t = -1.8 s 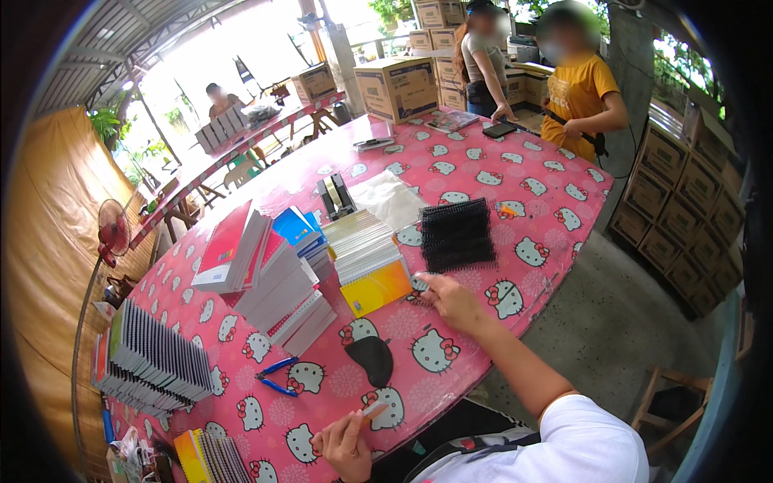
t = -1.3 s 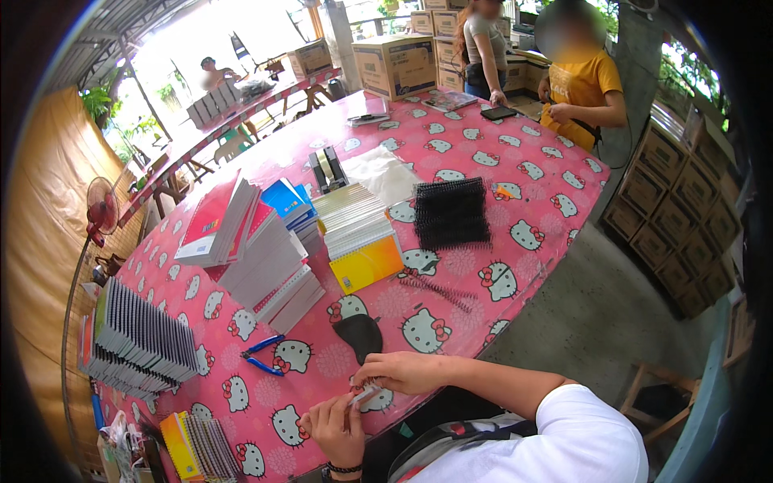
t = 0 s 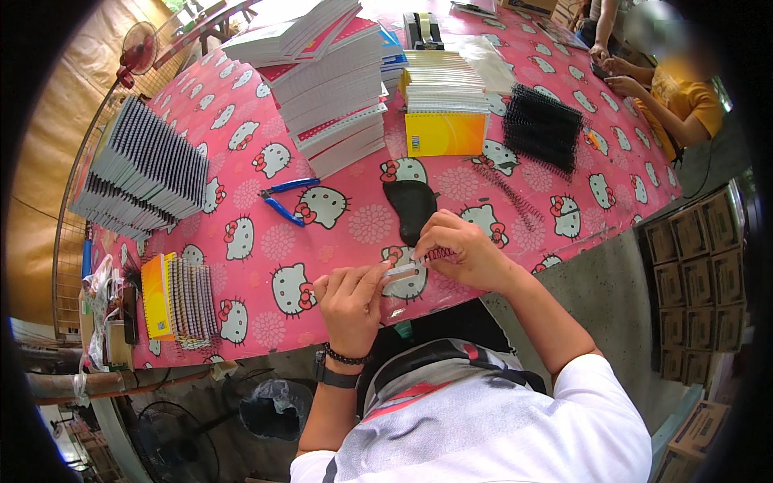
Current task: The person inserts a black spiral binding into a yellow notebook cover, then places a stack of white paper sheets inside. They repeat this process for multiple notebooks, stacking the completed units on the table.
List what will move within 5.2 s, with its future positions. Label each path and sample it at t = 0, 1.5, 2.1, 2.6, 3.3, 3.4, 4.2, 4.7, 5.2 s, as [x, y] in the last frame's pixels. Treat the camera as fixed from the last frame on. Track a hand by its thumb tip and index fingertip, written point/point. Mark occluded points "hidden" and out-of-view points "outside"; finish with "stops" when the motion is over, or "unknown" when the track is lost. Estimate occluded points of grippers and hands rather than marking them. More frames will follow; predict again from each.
yellow notebook: [389, 277] [377, 291] [386, 287] [385, 286] [371, 288] [370, 289] [345, 285] [377, 286] [383, 281]
black spiral coil: [444, 256] [461, 283] [458, 286] [450, 289] [429, 297] [431, 300] [406, 297] [416, 282] [372, 276]
black rubber pad: [411, 206] [408, 216] [406, 215] [403, 222] [423, 267] [417, 283] [388, 279] [381, 258] [402, 229]
left hand: [384, 279]/[386, 264] [404, 295]/[405, 283] [412, 296]/[403, 282] [407, 297]/[399, 284] [373, 303]/[369, 291] [373, 302]/[368, 286] [362, 293]/[340, 271] [376, 285]/[357, 279] [378, 280]/[363, 272]
right hand: [430, 267]/[418, 255] [417, 246]/[407, 190] [409, 252]/[394, 199] [412, 253]/[398, 203] [422, 297]/[404, 273] [421, 302]/[401, 277] [392, 283]/[381, 267] [386, 273]/[376, 260] [390, 267]/[379, 225]

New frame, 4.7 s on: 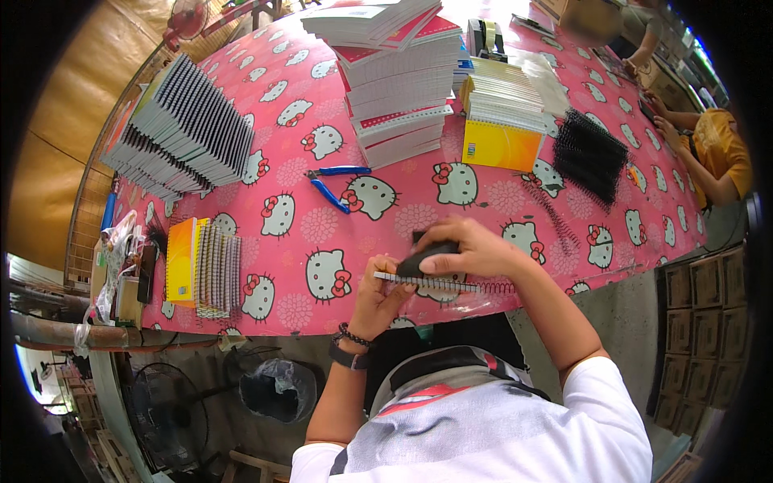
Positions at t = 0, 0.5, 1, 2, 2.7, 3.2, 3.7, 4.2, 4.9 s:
yellow notebook: [417, 284] [424, 280] [429, 284] [129, 280] [185, 234] [179, 256] stops
black spiral coil: [453, 286] [412, 273] [429, 270] [120, 253] hidden hidden hidden hidden hidden
black rubber pad: [426, 257] [452, 232] [453, 221] stops
yellow notebook: [501, 146] [501, 146] [501, 146] [501, 146] [495, 146] [492, 140] [491, 160] [455, 237] [445, 243]
left hand: [413, 283]/[396, 273] [416, 278]/[403, 268] [417, 282]/[407, 270] [79, 263]/[88, 259] [207, 254]/[166, 207] [343, 242]/[320, 210] [379, 262]/[366, 235] [419, 235]/[414, 206] [413, 247]/[429, 231]
right hand: [431, 272]/[420, 258] [434, 268]/[431, 225] [426, 286]/[424, 262] [481, 250]/[478, 216] [516, 134]/[514, 119] [513, 142]/[513, 126] [510, 162]/[509, 152] [494, 252]/[487, 212] [486, 242]/[471, 213]

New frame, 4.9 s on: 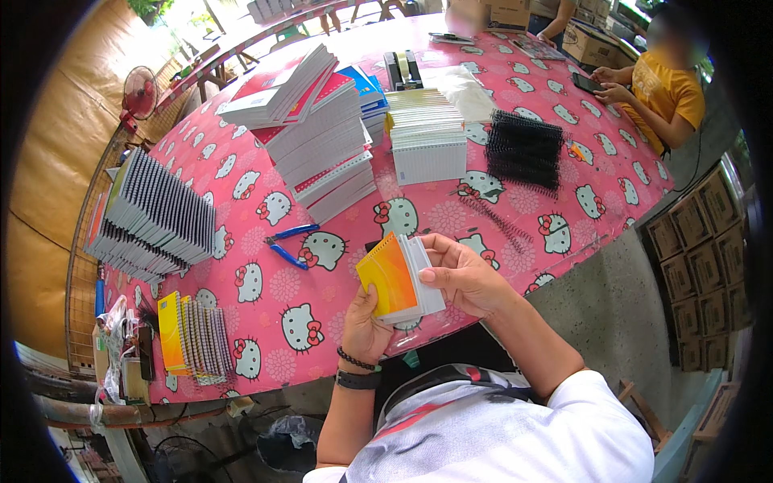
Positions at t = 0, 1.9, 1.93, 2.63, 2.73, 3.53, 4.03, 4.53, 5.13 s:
yellow notebook: [391, 278] [380, 303] [379, 306] [374, 302] [374, 303] [383, 307] stops
yellow notebook: hidden [391, 286] [388, 288] [414, 166] [421, 165] stops
black spiral coil: [498, 217] [498, 217] [498, 217] [498, 217] [498, 217] [498, 217] [480, 219] [438, 272] [432, 287]
left hand: [368, 287]/[381, 269] [368, 308]/[355, 279] [370, 309]/[356, 280] [351, 314]/[342, 303] [354, 314]/[343, 303] [368, 325]/[375, 303] [372, 320]/[378, 300] [378, 318]/[388, 299] [384, 312]/[385, 301]
right hand: [420, 268]/[407, 245] [407, 283]/[395, 276] [405, 284]/[393, 277] [431, 163]/[432, 149] [445, 155]/[445, 136] [385, 297]/[383, 288] [469, 211]/[464, 200] [432, 275]/[415, 260] [423, 299]/[410, 287]

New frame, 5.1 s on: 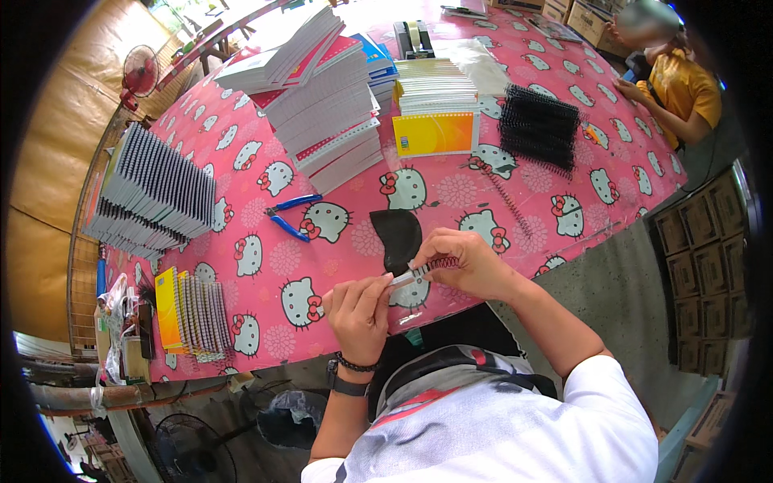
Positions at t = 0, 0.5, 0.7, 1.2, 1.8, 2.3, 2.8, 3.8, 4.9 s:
black rubber pad: [397, 237] [397, 237] [397, 237] [397, 237] [402, 244] [399, 246] [427, 249] [412, 277] [384, 263]
yellow notebook: [393, 283] [392, 286] [392, 287] [392, 286] [369, 299] [372, 299] [369, 297] [366, 298] [388, 297]
black spiral coil: [440, 263] [437, 268] [435, 269] [435, 271] [476, 282] [455, 307] [445, 305] [433, 306] [414, 301]
left hand: [388, 289]/[389, 276] [390, 293]/[390, 281] [390, 293]/[390, 281] [390, 293]/[388, 281] [412, 303]/[400, 287] [411, 306]/[403, 294] [408, 307]/[401, 293] [397, 307]/[370, 271] [382, 302]/[357, 295]
right hand: [429, 276]/[416, 262] [424, 271]/[410, 267] [422, 273]/[408, 270] [429, 282]/[407, 266] [402, 266]/[376, 223] [403, 279]/[382, 232] [429, 277]/[409, 239] [413, 294]/[399, 269] [387, 281]/[383, 249]

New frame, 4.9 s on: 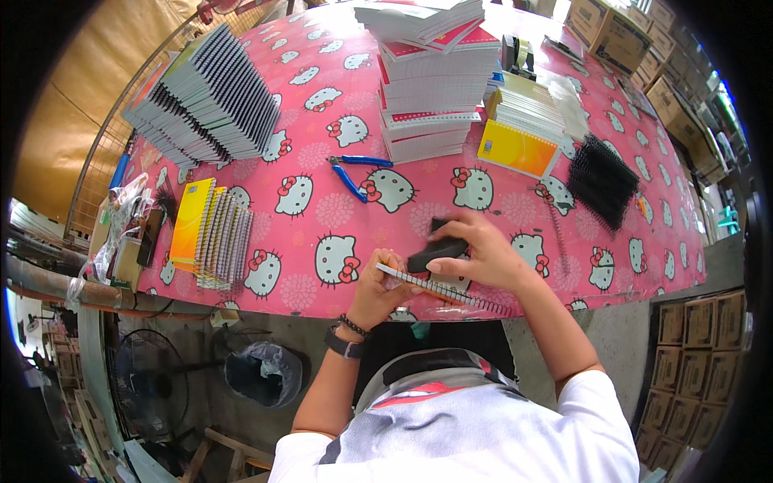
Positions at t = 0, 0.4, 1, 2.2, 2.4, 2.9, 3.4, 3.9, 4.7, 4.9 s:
black rubber pad: [437, 251] [417, 279] [468, 229] stops
yellow notebook: [420, 285] [393, 275] [419, 278] [413, 293] [221, 218] [195, 217] stops
yellow notebook: [517, 150] [517, 150] [517, 150] [517, 150] [517, 150] [517, 150] [503, 146] [505, 150] [515, 173] [514, 180]
black spiral coil: [459, 297] [467, 305] [422, 264] hidden hidden hidden hidden hidden hidden hidden
left hand: [416, 288]/[396, 273] [419, 289]/[398, 274] [412, 267]/[401, 256] [363, 270]/[348, 248] [150, 232]/[150, 215] [169, 250]/[150, 252] [221, 230]/[190, 215] [497, 187]/[515, 163] [497, 172]/[507, 165] [493, 178]/[499, 172]
right hand: [436, 269]/[439, 238] [427, 300]/[416, 270] [433, 269]/[426, 249] [447, 310]/[458, 255] [506, 279]/[516, 231] [539, 227]/[539, 212] [519, 141]/[523, 134] [517, 160]/[519, 142] [537, 188]/[542, 166] [558, 177]/[557, 164]

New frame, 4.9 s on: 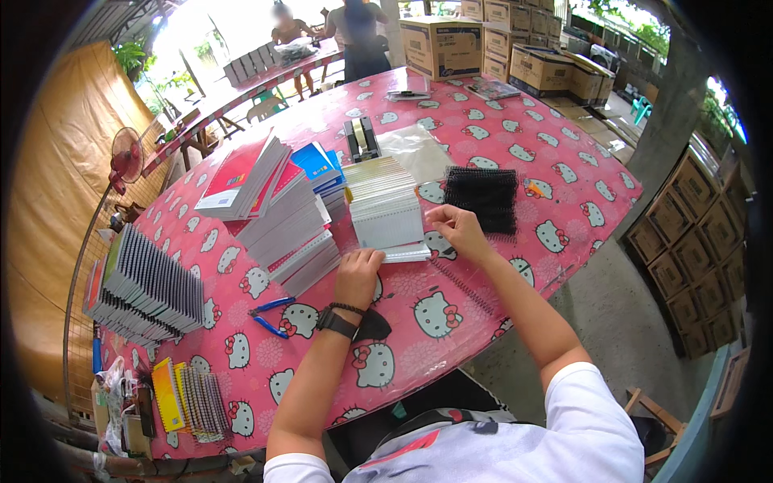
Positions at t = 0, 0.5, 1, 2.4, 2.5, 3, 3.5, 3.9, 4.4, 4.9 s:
yellow notebook: [396, 255] [400, 290] [386, 325] [362, 342] [362, 344] [358, 350] [362, 351] [350, 357] [336, 356] [340, 358]
yellow notebook: hidden hidden hidden hidden hidden [393, 339] [359, 301] [387, 229] [388, 236] [388, 236]
left hand: [377, 265]/[380, 257] [373, 293]/[377, 277] [361, 325]/[367, 310] [352, 353]/[360, 333] [352, 355]/[361, 334] [355, 361]/[361, 338] [352, 360]/[347, 342] [326, 370]/[329, 354] [335, 364]/[312, 345] [354, 369]/[341, 348]
right hand: [434, 227]/[428, 216] [434, 277]/[416, 263] [412, 299]/[386, 296] [386, 329]/[379, 293] [387, 325]/[379, 291] [388, 321]/[375, 289] [387, 307]/[363, 302] [418, 222]/[414, 192] [357, 354]/[353, 343] [350, 348]/[343, 331]

